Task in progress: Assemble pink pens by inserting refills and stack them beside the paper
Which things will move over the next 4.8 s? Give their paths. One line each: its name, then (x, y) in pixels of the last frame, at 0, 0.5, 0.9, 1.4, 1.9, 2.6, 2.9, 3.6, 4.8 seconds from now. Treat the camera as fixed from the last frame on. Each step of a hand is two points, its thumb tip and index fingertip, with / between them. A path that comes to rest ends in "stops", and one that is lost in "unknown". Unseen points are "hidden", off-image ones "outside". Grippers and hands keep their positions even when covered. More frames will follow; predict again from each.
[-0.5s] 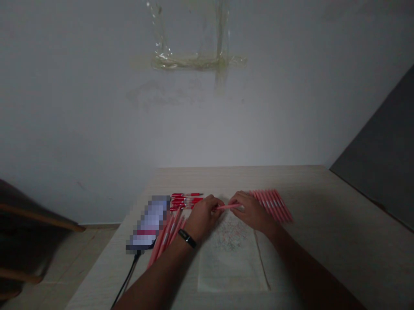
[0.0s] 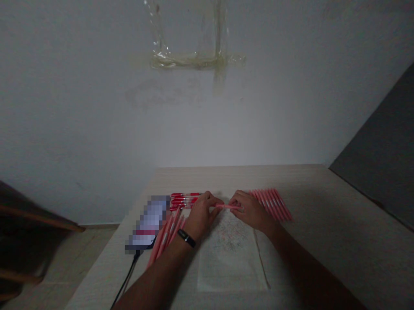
pink pen barrel: (223, 207) (222, 207) (216, 205) (214, 199) (216, 202) hidden hidden hidden hidden
left hand: (221, 207)/(224, 206) (220, 210)/(224, 208) (218, 207)/(221, 206) (213, 203)/(216, 198) (216, 207)/(217, 202) (219, 208)/(223, 200) (220, 212)/(226, 209) (218, 213)/(222, 211) (216, 211)/(218, 210)

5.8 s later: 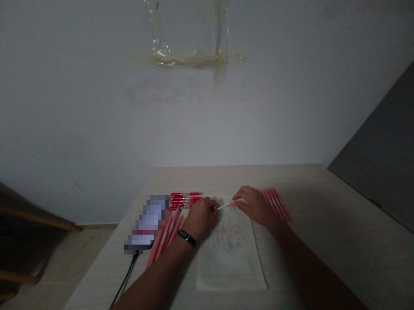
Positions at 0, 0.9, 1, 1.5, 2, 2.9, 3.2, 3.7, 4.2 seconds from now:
thin white pen refill: (226, 205) (223, 203) (223, 203) (226, 204) (230, 208) (229, 214) stops
right hand: (235, 203)/(235, 202) (239, 209)/(239, 210) (239, 209)/(240, 210) (239, 203)/(239, 205) (234, 209)/(233, 209) (243, 215)/(239, 214) (242, 215)/(239, 214) (241, 214)/(240, 215) (236, 207)/(242, 210)

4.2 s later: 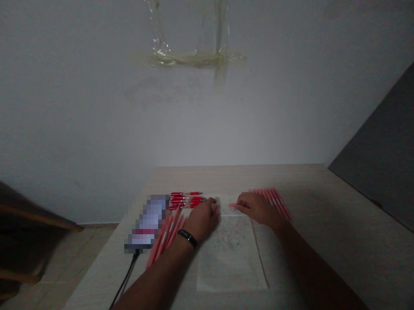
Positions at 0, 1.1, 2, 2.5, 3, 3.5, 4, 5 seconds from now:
pink pen barrel: (217, 208) (224, 204) (225, 205) (224, 203) (222, 202) stops
left hand: (219, 208)/(217, 204) (221, 211)/(222, 199) (222, 209)/(226, 203) (219, 207)/(224, 204) (218, 207)/(223, 202) (218, 206)/(223, 200) (217, 208)/(222, 202) (214, 209)/(218, 204)
right hand: (236, 207)/(242, 210) (232, 201)/(232, 199) (230, 204)/(230, 201) (229, 204)/(229, 203) (228, 206)/(229, 204) (229, 210)/(228, 205) (231, 204)/(231, 203) (228, 214)/(230, 212)

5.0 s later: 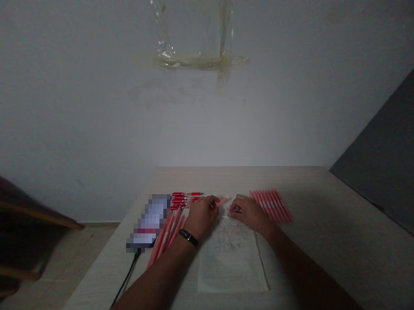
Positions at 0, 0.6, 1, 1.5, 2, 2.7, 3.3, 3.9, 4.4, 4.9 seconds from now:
left hand: (216, 209)/(219, 205) (218, 210)/(224, 207) (220, 208)/(224, 200) (220, 206)/(224, 200) (217, 207)/(221, 203) (214, 209)/(219, 203) (212, 211)/(219, 203) (214, 212)/(220, 206) (214, 199)/(213, 203) (208, 191)/(202, 203)
right hand: (230, 215)/(232, 213) (232, 204)/(230, 200) (231, 206)/(230, 205) (230, 208)/(230, 206) (234, 202)/(235, 202) (226, 215)/(229, 212) (233, 204)/(235, 207) (235, 203)/(236, 206) (246, 194)/(247, 199) (249, 189)/(259, 200)

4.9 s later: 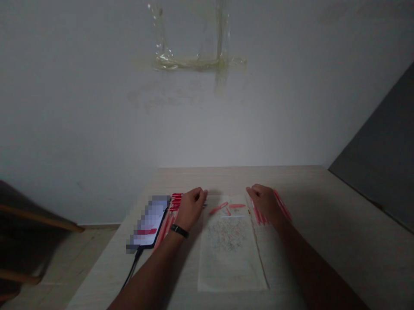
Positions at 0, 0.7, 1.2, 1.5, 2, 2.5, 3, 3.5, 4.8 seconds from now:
left hand: (207, 191)/(201, 203) (207, 191)/(200, 203) (208, 191)/(203, 204) (209, 192)/(204, 205) (209, 193)/(204, 205) (210, 194)/(205, 206) (214, 197)/(209, 207) (219, 206)/(219, 209) (217, 212)/(219, 216)
right hand: (248, 189)/(258, 199) (250, 186)/(260, 199) (253, 185)/(262, 199) (252, 186)/(262, 200) (248, 188)/(260, 199) (252, 186)/(258, 200) (254, 196)/(249, 193) (238, 203)/(236, 202) (230, 213)/(233, 213)

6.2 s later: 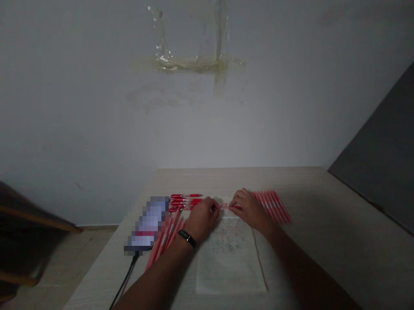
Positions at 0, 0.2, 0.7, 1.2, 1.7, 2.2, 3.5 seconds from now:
left hand: (217, 210)/(219, 211) (217, 210)/(218, 211) (220, 212)/(223, 212) (222, 211)/(223, 210) (214, 209)/(216, 203) (212, 210)/(216, 207) (215, 209)/(218, 206)
right hand: (229, 210)/(231, 208) (229, 210)/(232, 208) (227, 212)/(226, 210) (226, 211)/(225, 210) (231, 206)/(230, 206) (234, 205)/(232, 206) (233, 208)/(230, 200)

